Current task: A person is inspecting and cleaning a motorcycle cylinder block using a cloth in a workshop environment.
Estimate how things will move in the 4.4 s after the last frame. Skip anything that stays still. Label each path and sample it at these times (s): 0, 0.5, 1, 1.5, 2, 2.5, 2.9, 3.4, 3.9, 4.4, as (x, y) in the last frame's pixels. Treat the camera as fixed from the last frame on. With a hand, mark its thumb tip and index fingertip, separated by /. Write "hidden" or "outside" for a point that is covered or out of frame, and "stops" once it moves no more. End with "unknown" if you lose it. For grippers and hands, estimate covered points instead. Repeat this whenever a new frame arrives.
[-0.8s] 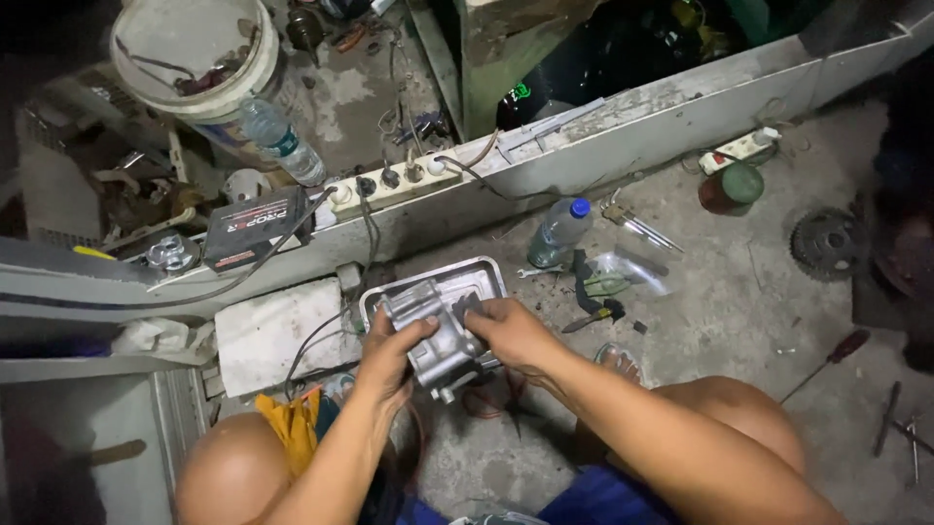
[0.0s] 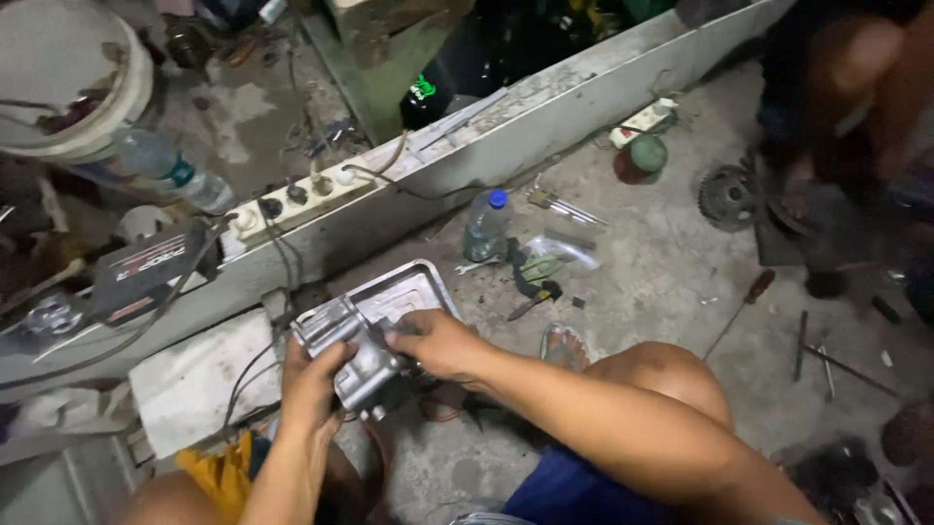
silver motorcycle cylinder block: (350, 351) (361, 353) (345, 355) (348, 356) (357, 357) (356, 355) (369, 353) stops
small dark gray abrasive cloth: (401, 331) (386, 312) (378, 335) (379, 315) (387, 315) (392, 318) (396, 320) (400, 333) (405, 341) hidden
right hand: (385, 336)/(395, 326) (386, 318)/(430, 334) (384, 345)/(392, 332) (378, 330)/(427, 336) (387, 334)/(395, 339) (390, 336)/(402, 346) (400, 331)/(408, 325) (403, 349)/(399, 357) (397, 342)/(394, 348) (390, 326)/(398, 344)

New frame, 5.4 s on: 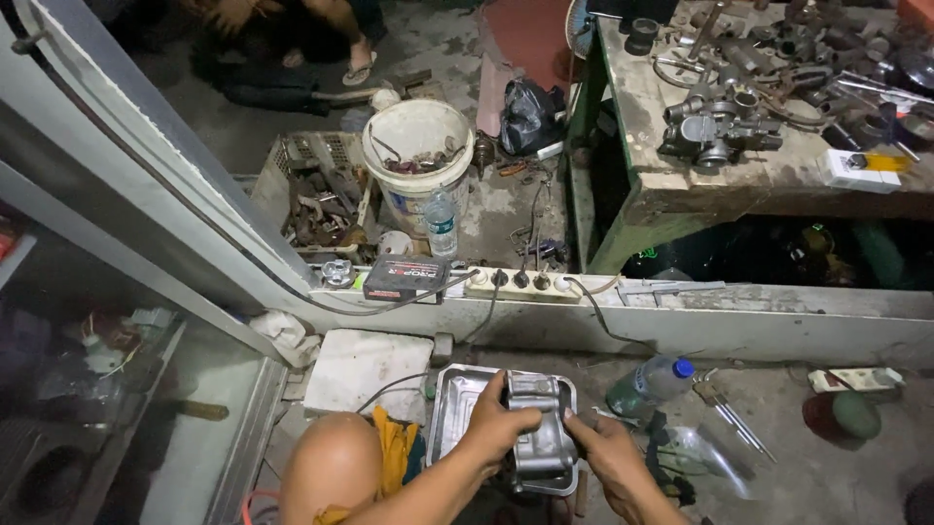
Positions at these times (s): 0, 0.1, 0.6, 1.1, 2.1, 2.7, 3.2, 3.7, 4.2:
silver motorcycle cylinder block: (540, 429) (539, 427) (533, 424) (533, 419) (536, 419) (536, 412) (539, 415) (530, 407) (545, 425)
small dark gray abrasive cloth: hidden hidden (564, 408) (565, 406) (572, 393) (580, 397) (581, 393) (578, 405) (589, 404)
left hand: (536, 421)/(504, 371) (536, 416)/(502, 370) (530, 413)/(498, 370) (530, 412)/(494, 366) (531, 418)/(530, 375) (534, 416)/(525, 367) (534, 415)/(530, 369) (528, 407)/(518, 365) (538, 424)/(533, 378)
right hand: (563, 408)/(569, 435) (563, 412)/(559, 427) (570, 410)/(568, 417) (571, 418)/(567, 412) (565, 401)/(564, 393) (563, 408)/(567, 381) (565, 398)/(564, 374) (559, 409)/(563, 385) (569, 399)/(567, 392)

